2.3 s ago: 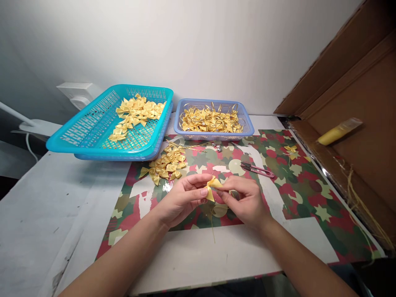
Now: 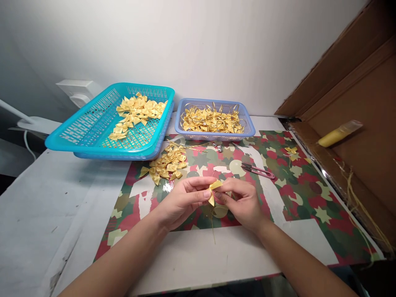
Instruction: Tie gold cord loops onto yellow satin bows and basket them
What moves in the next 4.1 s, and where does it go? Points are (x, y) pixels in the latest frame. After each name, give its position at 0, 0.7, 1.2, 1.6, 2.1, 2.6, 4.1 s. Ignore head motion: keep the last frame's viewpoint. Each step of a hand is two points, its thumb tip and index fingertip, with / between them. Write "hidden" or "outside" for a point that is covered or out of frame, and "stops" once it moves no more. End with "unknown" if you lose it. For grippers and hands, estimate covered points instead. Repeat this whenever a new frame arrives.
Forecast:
right hand: (216, 193)/(213, 196) (221, 192)/(213, 195) (218, 192)/(210, 195) (217, 188)/(217, 201) (217, 189)/(220, 202) (217, 190)/(219, 203) (219, 186)/(215, 186)

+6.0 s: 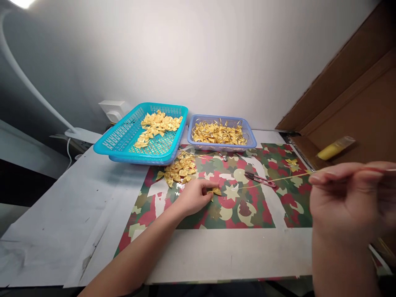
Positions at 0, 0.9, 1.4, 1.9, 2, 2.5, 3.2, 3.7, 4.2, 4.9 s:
small silver bell: (225, 158) hidden hidden hidden hidden (227, 177) (223, 177) (226, 179) (231, 185) (241, 198)
gold cord with needle: (272, 181) (231, 185) (231, 183) (232, 178) (232, 179) (232, 183) (226, 184) (227, 184) (229, 184) (247, 193)
left hand: (211, 195)/(220, 188) (229, 162)/(227, 155) (226, 171)/(228, 164) unknown
right hand: (372, 171)/(367, 170) (235, 176)/(236, 179) (237, 172)/(237, 176) (236, 168)/(233, 170) (236, 169)/(233, 173) (231, 182)/(233, 185) (226, 184)/(229, 188) (225, 182)/(228, 186) (228, 186)/(225, 183) (259, 184)/(254, 185)

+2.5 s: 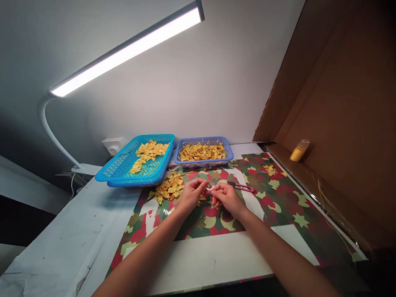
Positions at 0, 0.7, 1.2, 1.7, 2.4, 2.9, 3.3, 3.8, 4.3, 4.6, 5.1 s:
yellow satin bow: (202, 199) (202, 199) hidden hidden (200, 199) (190, 185) (183, 184) (198, 189) (206, 201) (207, 198) (206, 197)
small silver bell: (209, 188) (203, 188) (205, 190) (208, 194) (212, 202) (224, 181) (222, 186) (220, 193) (216, 231) stops
gold cord with needle: (211, 192) (205, 194) (207, 194) (207, 193) (214, 196) (218, 183) (220, 181) (212, 191) (209, 217) (210, 212) (210, 212)
left hand: (209, 180)/(208, 187) (204, 184)/(203, 187) (206, 189)/(203, 187) (206, 194)/(208, 194) (199, 200)/(196, 202) (189, 188)/(188, 184) (183, 185)/(183, 181) (198, 190)/(197, 192) (209, 200)/(207, 206) (205, 197)/(205, 202) (206, 198)/(202, 202)
right hand: (209, 191)/(213, 195) (205, 193)/(209, 197) (204, 192)/(209, 196) (205, 194)/(204, 193) (223, 187)/(219, 188) (238, 179)/(234, 179) (248, 174)/(245, 175) (229, 190)/(225, 196) (208, 195)/(208, 206) (210, 191)/(208, 201) (210, 195)/(209, 205)

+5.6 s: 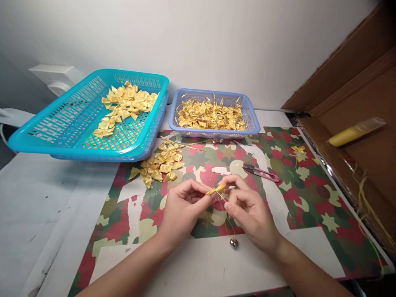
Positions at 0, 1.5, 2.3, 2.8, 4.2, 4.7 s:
yellow satin bow: (217, 190) (218, 192) (217, 194) (218, 195) (219, 191) (222, 198)
gold cord with needle: (227, 214) (228, 215) (221, 207) (219, 201) (321, 206) (262, 166)
left hand: (218, 195)/(210, 197) (209, 198)/(210, 201) (209, 198)/(210, 204) (213, 202)/(213, 206) (213, 190)/(221, 192) (225, 197)/(216, 199)
right hand: (226, 203)/(238, 220) (225, 203)/(238, 219) (221, 205)/(230, 219) (217, 202)/(220, 213) unknown

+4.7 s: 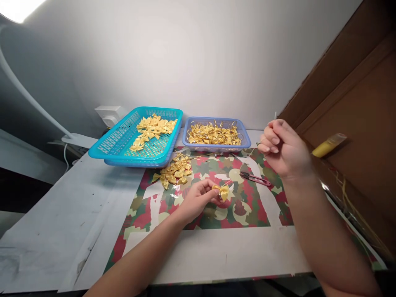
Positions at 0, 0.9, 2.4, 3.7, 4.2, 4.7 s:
yellow satin bow: (222, 191) (222, 194) (213, 184) (210, 194) (209, 201) (210, 192)
small silver bell: hidden (221, 201) (213, 190) hidden hidden (207, 193)
gold cord with needle: (244, 163) (243, 164) (218, 175) (238, 162) (237, 169) (237, 166)
left hand: (224, 189)/(218, 194) (224, 193)/(225, 193) (214, 183)/(214, 187) (214, 193)/(215, 197) (217, 201)/(211, 206) (217, 196)/(216, 191)
right hand: (270, 120)/(275, 128) (266, 124)/(272, 133) (214, 166)/(222, 174) (259, 129)/(266, 134) (258, 133)/(268, 136) (257, 134)/(266, 137)

